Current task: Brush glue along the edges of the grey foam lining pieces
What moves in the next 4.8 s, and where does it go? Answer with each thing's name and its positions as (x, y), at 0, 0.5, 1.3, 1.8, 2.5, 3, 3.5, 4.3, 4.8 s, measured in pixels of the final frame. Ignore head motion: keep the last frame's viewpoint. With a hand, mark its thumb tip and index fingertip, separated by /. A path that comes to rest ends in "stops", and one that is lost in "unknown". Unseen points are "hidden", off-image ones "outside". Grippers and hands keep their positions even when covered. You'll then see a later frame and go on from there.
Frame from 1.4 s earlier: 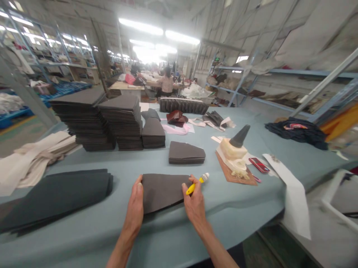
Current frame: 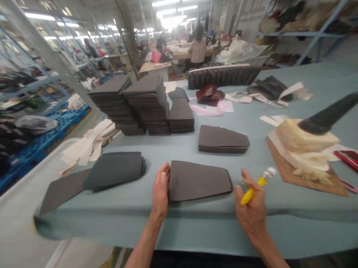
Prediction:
yellow-handled glue brush: (257, 187) (261, 162) (237, 127) (236, 119) (237, 124) (235, 126) (233, 127) (178, 152) (140, 170)
dark tapered fabric piece: (115, 169) (115, 169) (115, 169) (115, 169) (115, 169) (115, 169) (115, 169) (119, 168) (126, 173)
left hand: (162, 172)/(167, 165) (167, 178)/(168, 168) (164, 173)/(163, 170) (165, 169)/(163, 168) (165, 170)/(160, 172) (165, 168)/(162, 170) (145, 175)/(137, 173) (112, 173)/(116, 174) (132, 186)/(132, 185)
right hand: (233, 187)/(240, 183) (238, 164)/(244, 163) (257, 116)/(235, 125) (246, 107)/(231, 117) (247, 113)/(236, 123) (242, 115)/(231, 125) (236, 117)/(231, 125) (172, 150)/(169, 151) (124, 181)/(128, 178)

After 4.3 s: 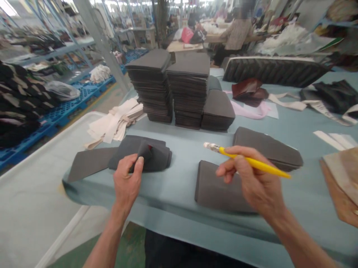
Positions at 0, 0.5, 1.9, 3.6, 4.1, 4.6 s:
yellow-handled glue brush: (243, 159) (177, 164) (275, 167) (302, 188) (301, 188) (296, 191)
dark tapered fabric piece: (143, 153) (151, 160) (206, 172) (223, 181) stops
left hand: (141, 159)/(143, 159) (162, 177)/(160, 176) (196, 170)/(181, 166) (211, 178)/(197, 182) unknown
right hand: (233, 154)/(223, 154) (159, 173)/(163, 170) (254, 173)/(257, 170) (278, 189)/(284, 188) (274, 189)/(282, 188) (271, 191)/(279, 189)

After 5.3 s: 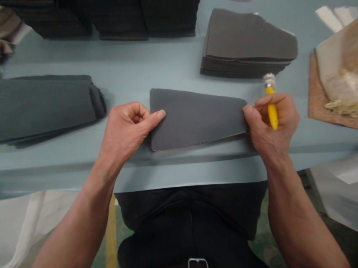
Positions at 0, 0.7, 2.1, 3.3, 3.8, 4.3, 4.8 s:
yellow-handled glue brush: (271, 102) (271, 101) (285, 100) (273, 99) (281, 99) outside outside
dark tapered fabric piece: (196, 118) (192, 118) (189, 117) (196, 113) (200, 112) (209, 96) (209, 96)
left hand: (165, 113)/(149, 128) (164, 158)/(149, 105) unknown
right hand: (244, 108)/(255, 108) (246, 106)/(255, 108) (261, 101)/(263, 103) (246, 109)/(252, 104) (255, 108)/(259, 105) outside outside

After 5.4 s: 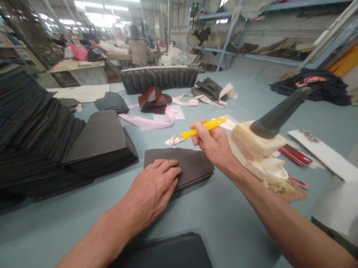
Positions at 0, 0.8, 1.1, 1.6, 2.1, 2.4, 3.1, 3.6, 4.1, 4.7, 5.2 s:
yellow-handled glue brush: (196, 132) (158, 136) (161, 137) (164, 134) (162, 134) (163, 136) (185, 134) (201, 135) (203, 135) (212, 134) (212, 134)
left hand: (177, 179)/(182, 176) (178, 189)/(182, 175) (178, 189)/(182, 176) (178, 191)/(182, 176) (181, 197)/(182, 175) (182, 197)/(182, 175) (183, 195)/(181, 172) (187, 196)/(181, 172) (189, 196)/(181, 172) stops
right hand: (192, 118)/(189, 131) (145, 132)/(156, 140) (150, 134)/(159, 142) (149, 133)/(159, 140) (145, 135)/(157, 141) (148, 139)/(158, 143) (172, 138)/(179, 142) (189, 138)/(193, 140) (190, 136)/(193, 140) (199, 135)/(201, 140) (200, 135)/(201, 138)

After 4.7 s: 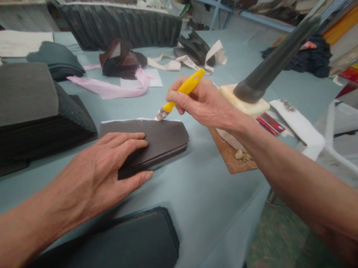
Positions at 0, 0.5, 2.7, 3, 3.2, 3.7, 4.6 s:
yellow-handled glue brush: (180, 95) (177, 90) (104, 166) (140, 151) (158, 148) (203, 131) (236, 116)
right hand: (160, 93)/(169, 105) (154, 87)/(165, 100) (65, 187)/(106, 176) (108, 165)/(132, 166) (126, 161)/(149, 160) (181, 137)/(188, 141) (215, 109)/(219, 122)

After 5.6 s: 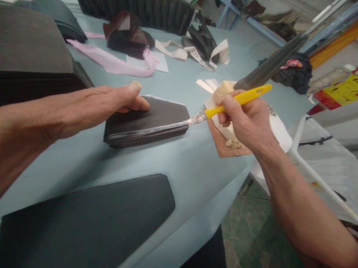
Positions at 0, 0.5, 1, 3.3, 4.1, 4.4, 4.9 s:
yellow-handled glue brush: (228, 105) (209, 102) (157, 109) (218, 150) (221, 152) stops
grey foam lining piece: (148, 116) (148, 116) (148, 116) hidden (156, 113) (154, 112) (151, 112)
right hand: (221, 91)/(218, 108) (194, 90)/(193, 110) (126, 103)/(146, 118) (224, 143)/(215, 148) (226, 145)/(213, 151) (227, 145)/(214, 150) (229, 146)/(213, 151)

